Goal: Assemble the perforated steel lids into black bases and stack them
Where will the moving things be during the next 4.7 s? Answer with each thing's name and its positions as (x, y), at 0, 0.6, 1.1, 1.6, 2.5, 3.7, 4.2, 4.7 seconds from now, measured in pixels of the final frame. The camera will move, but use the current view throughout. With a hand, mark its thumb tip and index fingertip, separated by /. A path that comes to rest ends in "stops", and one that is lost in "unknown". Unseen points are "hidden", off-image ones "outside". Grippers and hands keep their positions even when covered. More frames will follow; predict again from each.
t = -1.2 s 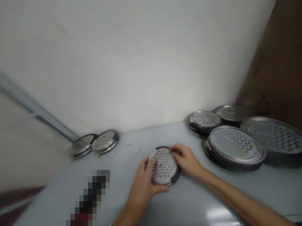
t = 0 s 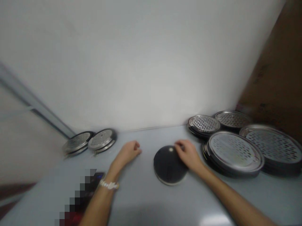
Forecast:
small metal clip: (140, 151) (148, 151) (159, 151) (161, 145) (158, 154) (161, 151) stops
left hand: (138, 150)/(139, 148) (142, 154)/(145, 153) (164, 153)/(162, 152) (124, 164)/(129, 159) (160, 155)/(161, 153) (165, 150)/(164, 151) (166, 151)/(165, 152) (168, 154)/(166, 153)
right hand: (176, 144)/(173, 146) (170, 143)/(167, 145) (161, 153)/(162, 153) (163, 148)/(166, 150) (163, 154)/(160, 153) (167, 153)/(164, 152) (167, 154)/(165, 155) (168, 154)/(166, 156)

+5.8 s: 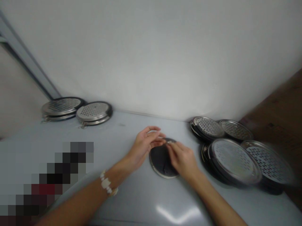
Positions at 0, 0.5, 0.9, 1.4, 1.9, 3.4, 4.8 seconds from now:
perforated steel holder with black base: (166, 159) (166, 159) (166, 159) (166, 159) (166, 159) (172, 142) (95, 106)
small metal clip: (167, 143) (166, 157) (164, 171) (164, 170) (165, 173) hidden hidden
left hand: (164, 134)/(161, 132) (169, 151)/(174, 150) (162, 171)/(167, 173) (159, 171)/(164, 174) (159, 170)/(161, 174) (164, 157)/(170, 149) (143, 114)/(139, 110)
right hand: (169, 147)/(166, 147) (167, 153)/(166, 142) (169, 173)/(165, 174) (172, 178)/(161, 172) (171, 179)/(164, 179) (172, 152)/(163, 150) (166, 146)/(162, 143)

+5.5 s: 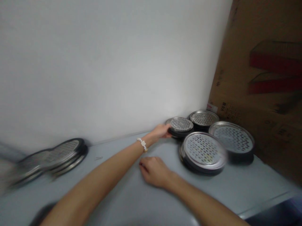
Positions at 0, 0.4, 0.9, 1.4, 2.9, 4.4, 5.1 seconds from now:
black plastic base: (180, 131) (159, 131) (139, 163) (133, 166) (117, 158) stops
perforated steel lid: (180, 124) (158, 122) (139, 153) (136, 158) (130, 193) (134, 184) (132, 177)
left hand: (173, 125)/(171, 131) (150, 129)/(148, 134) (134, 164)/(129, 180) (123, 155)/(126, 151) (127, 167)/(132, 168) (125, 165)/(128, 167) (122, 159)/(127, 160)
right hand: (142, 167)/(141, 170) (146, 162)/(145, 165) (151, 150)/(151, 150) (148, 157)/(145, 152) (132, 215)/(120, 177) (132, 213)/(124, 175) (133, 205)/(124, 170)

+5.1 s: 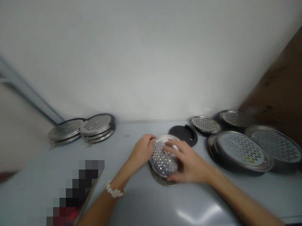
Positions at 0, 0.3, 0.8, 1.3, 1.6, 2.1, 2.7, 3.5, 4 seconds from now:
perforated steel lid: (166, 157) (168, 154) (168, 154) (168, 151) (169, 148) (170, 150) (157, 139) (148, 135) (148, 124)
perforated steel inner disc: hidden hidden hidden hidden hidden hidden (182, 136) (175, 154) (178, 153)
left hand: (153, 139)/(157, 141) (154, 137)/(158, 138) (156, 139)/(161, 140) (154, 138)/(159, 138) (153, 137)/(157, 136) (155, 139)/(161, 136) (142, 131)/(146, 128) (132, 133)/(137, 127) (139, 128)/(136, 126)
right hand: (169, 180)/(163, 149) (168, 173)/(165, 147) (169, 171)/(167, 145) (169, 167)/(168, 144) (178, 142)/(176, 138) (179, 141)/(179, 135) (192, 130)/(193, 128) (181, 141)/(180, 139) (186, 141)/(183, 135)

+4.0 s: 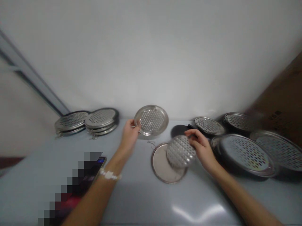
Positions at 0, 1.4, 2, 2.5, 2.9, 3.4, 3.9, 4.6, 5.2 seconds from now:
perforated steel lid: (151, 121) (159, 124) (162, 130) (170, 159) (171, 151) (175, 142) (172, 163) (172, 164) (171, 160)
perforated steel inner disc: (181, 151) (167, 162) (169, 164) (170, 170) (170, 175) (170, 175) hidden hidden hidden
left hand: (143, 124)/(139, 122) (151, 130)/(152, 128) (152, 130)/(155, 129) (162, 142)/(168, 142) (161, 136)/(165, 133) (163, 148)/(172, 129) (165, 188)/(174, 140) (171, 188)/(176, 145) (173, 183)/(172, 143)
right hand: (189, 140)/(186, 135) (170, 164)/(170, 158) (179, 155)/(174, 158) (191, 134)/(188, 135) (185, 136)/(185, 135) (190, 131)/(184, 139) (176, 151)/(172, 144) (182, 141)/(182, 141) (185, 141)/(185, 140)

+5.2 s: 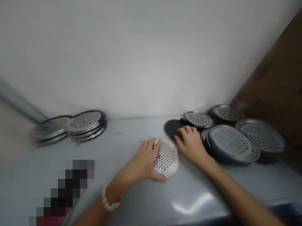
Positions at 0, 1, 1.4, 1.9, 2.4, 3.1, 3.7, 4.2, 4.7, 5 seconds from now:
black plastic base: (176, 129) (185, 133) (178, 140) (175, 147) (172, 150) (172, 150) (165, 147) (158, 143) stops
perforated steel lid: (163, 158) (163, 156) (165, 151) (166, 151) (169, 151) hidden hidden hidden hidden hidden
small metal hook clip: (141, 142) (141, 142) (141, 142) (141, 142) (141, 142) (142, 142) (142, 141) (141, 142) (140, 142) (149, 133)
left hand: (166, 181)/(163, 141) (163, 179)/(161, 140) (166, 175)/(162, 138) (170, 176)/(165, 137) (170, 174)/(167, 135) (155, 137)/(158, 136) (138, 143)/(142, 142) (139, 141)/(140, 144) (139, 141)/(138, 144) (150, 134)/(148, 134)
right hand: (175, 137)/(176, 137) (196, 129)/(188, 124) (187, 135)/(180, 132) (177, 132)/(173, 133) (175, 131)/(170, 132) (175, 132)/(173, 131) (174, 138)/(177, 131) (172, 136)/(174, 130) (173, 135)/(171, 130) (158, 136)/(156, 134)

